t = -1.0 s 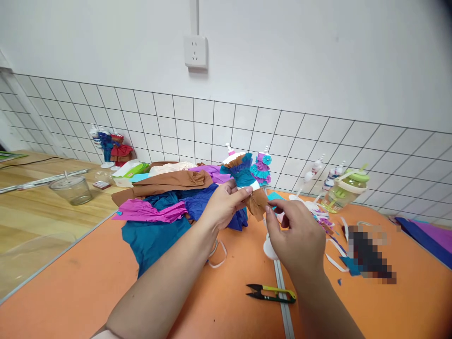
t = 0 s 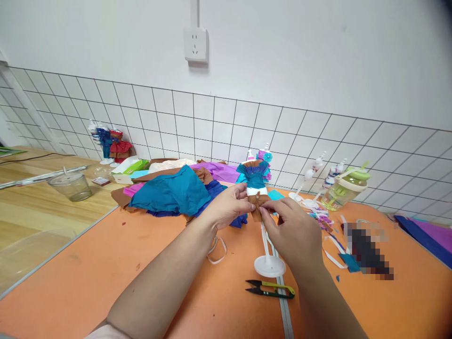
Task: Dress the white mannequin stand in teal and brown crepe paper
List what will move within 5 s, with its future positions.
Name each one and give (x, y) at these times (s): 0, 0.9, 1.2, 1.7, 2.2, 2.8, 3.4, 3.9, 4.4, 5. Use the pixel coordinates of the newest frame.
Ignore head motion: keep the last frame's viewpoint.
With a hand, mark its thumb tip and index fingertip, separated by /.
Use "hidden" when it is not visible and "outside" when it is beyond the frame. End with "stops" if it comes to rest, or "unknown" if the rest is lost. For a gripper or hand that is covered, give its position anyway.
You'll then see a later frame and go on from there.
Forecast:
white mannequin stand dressed in teal and brown paper: (257, 193) (256, 202) (251, 188) (244, 181) (243, 180) (243, 180) (250, 181) (250, 186) (252, 200) (262, 208)
left hand: (261, 208)/(255, 193) (262, 202)/(251, 201) (256, 187)/(245, 189) (248, 179)/(243, 177) (247, 178)/(238, 180) (247, 180)/(236, 183) (253, 183)/(246, 183) (255, 187)/(243, 181) (260, 203)/(254, 189) (266, 211)/(260, 202)
right hand: (264, 209)/(265, 209) (266, 212)/(266, 216) (264, 205)/(264, 204) (254, 204)/(258, 208) (259, 202)/(255, 205) (249, 205)/(258, 214) (259, 199)/(258, 202) (273, 200)/(278, 187) (286, 249)/(282, 246) (270, 291)/(268, 273)

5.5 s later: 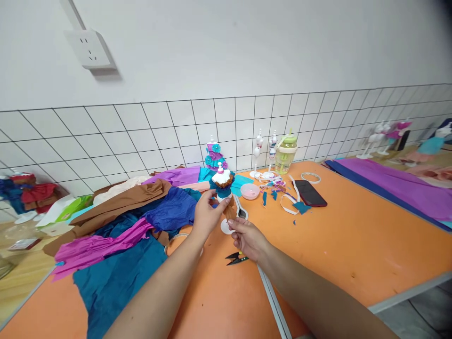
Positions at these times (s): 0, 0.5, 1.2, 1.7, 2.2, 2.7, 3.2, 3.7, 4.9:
yellow and black thread snips: (238, 258) (238, 258) (242, 252) (240, 252) (231, 250) (236, 252) (242, 254) (248, 256) hidden
white tape roll: (180, 245) (180, 245) (180, 245) (173, 252) (192, 258) (206, 256) (204, 263) (201, 262) (209, 263)
left hand: (230, 199)/(223, 195) (228, 200)/(220, 193) (208, 202)/(201, 190) (171, 256)/(172, 255) (197, 275)/(197, 276) (213, 272)/(221, 259) (221, 273)/(224, 267) (213, 278)/(208, 234) (219, 278)/(222, 253)

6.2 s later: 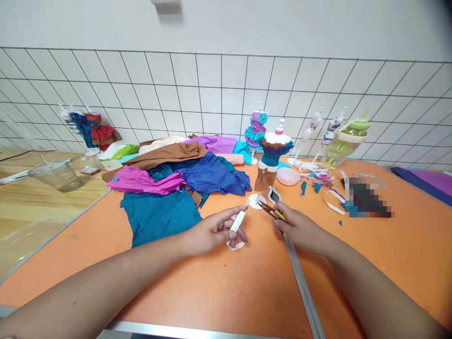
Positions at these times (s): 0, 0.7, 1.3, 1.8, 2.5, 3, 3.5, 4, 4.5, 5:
yellow and black thread snips: (275, 213) (260, 226) (261, 226) (277, 227) (277, 226) (322, 201) (299, 204) (254, 228) (253, 235) (256, 233)
white tape roll: (237, 223) (239, 228) (239, 230) (230, 216) (231, 217) (232, 218) (233, 219) (240, 236) (242, 245) (241, 243)
left hand: (240, 235)/(247, 207) (242, 242)/(249, 212) (241, 242)/(247, 211) (234, 224)/(235, 195) (236, 226)/(237, 198) (235, 228)/(238, 199) (236, 230)/(240, 200) (243, 250)/(250, 217) (247, 260)/(255, 229) (245, 259)/(253, 226)
right hand: (274, 221)/(275, 220) (261, 221)/(263, 240) (262, 223)/(268, 237) (282, 229)/(263, 220) (271, 222)/(276, 233) (330, 208)/(325, 209) (282, 211)/(287, 206) (257, 225)/(259, 242) (253, 230)/(257, 250) (253, 228)/(259, 246)

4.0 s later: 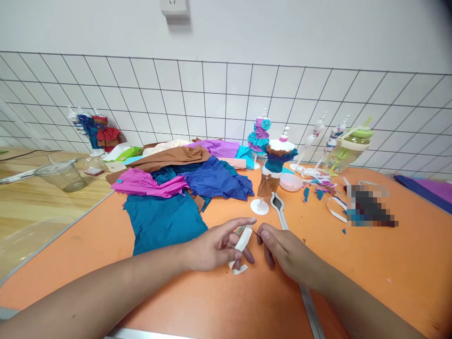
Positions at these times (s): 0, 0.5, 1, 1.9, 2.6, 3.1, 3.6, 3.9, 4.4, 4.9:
yellow and black thread snips: (258, 234) (256, 241) (259, 239) (265, 236) (269, 238) (269, 239) (276, 246) (301, 238) (313, 238) (327, 240)
white tape roll: (242, 241) (244, 250) (244, 249) (246, 252) (246, 252) (246, 252) (240, 234) (231, 217) (232, 237) (223, 230)
left hand: (247, 256)/(254, 223) (251, 267)/(259, 235) (248, 266)/(257, 231) (242, 271)/(256, 223) (243, 277)/(259, 225) (245, 275)/(260, 226) (236, 258)/(261, 234) (218, 240)/(251, 229) (231, 259)/(244, 244) (200, 205)/(194, 201)
right hand: (261, 231)/(263, 249) (257, 236)/(260, 257) (257, 234)/(262, 252) (259, 240)/(262, 239) (269, 229)/(268, 241) (265, 229)/(263, 243) (265, 236)/(281, 253) (297, 231)/(298, 239) (310, 234)/(315, 236) (303, 218)/(305, 220)

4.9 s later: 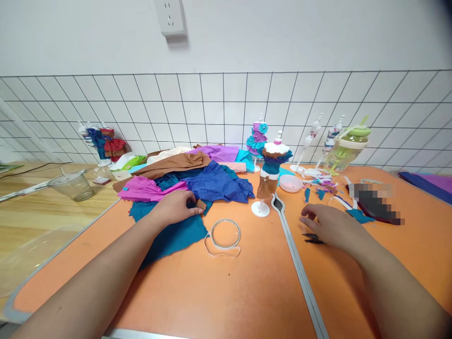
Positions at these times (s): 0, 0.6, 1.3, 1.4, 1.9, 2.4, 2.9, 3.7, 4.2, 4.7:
white tape roll: (225, 234) (219, 233) (215, 226) (214, 225) (210, 219) stops
small brown crepe paper piece: (200, 205) (185, 181) (258, 243) (256, 245) (252, 248) (251, 247) (246, 241) (247, 245) (249, 247) (249, 249)
left hand: (202, 209)/(196, 205) (190, 180)/(191, 181) (242, 230)/(245, 227) (244, 238)/(247, 230) (236, 248)/(246, 252) (246, 257)/(247, 258) (244, 252)/(245, 253) (244, 251)/(246, 253) (244, 251)/(246, 253) (243, 248)/(245, 249)
right hand: (304, 219)/(306, 221) (237, 271)/(226, 242) (260, 233)/(256, 234) (259, 238)/(254, 234) (257, 241)/(255, 235) (258, 238)/(253, 233) (255, 250)/(254, 257) (257, 247)/(257, 254) (257, 248)/(255, 252) (263, 251)/(259, 255)

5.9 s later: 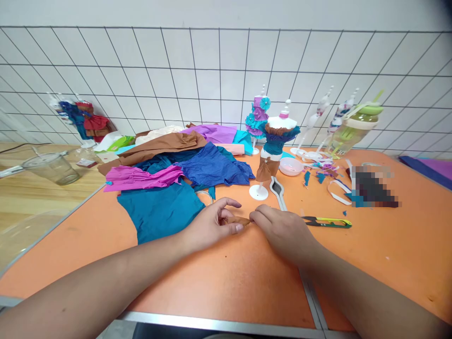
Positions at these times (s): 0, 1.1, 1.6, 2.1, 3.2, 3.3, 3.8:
yellow and black thread snips: (328, 222) (328, 222) (328, 222) hidden (266, 230) (265, 232) (272, 233)
small brown crepe paper piece: (242, 222) (245, 232) (244, 240) (244, 243) (258, 273) (258, 269) (254, 245)
left hand: (244, 226)/(240, 211) (239, 235)/(245, 236) (237, 238)/(244, 242) (239, 241)/(243, 244) (254, 269)/(257, 270) (255, 265)/(257, 266) (251, 241)/(254, 245)
right hand: (265, 222)/(256, 224) (250, 234)/(250, 239) (311, 204)/(297, 205) unknown

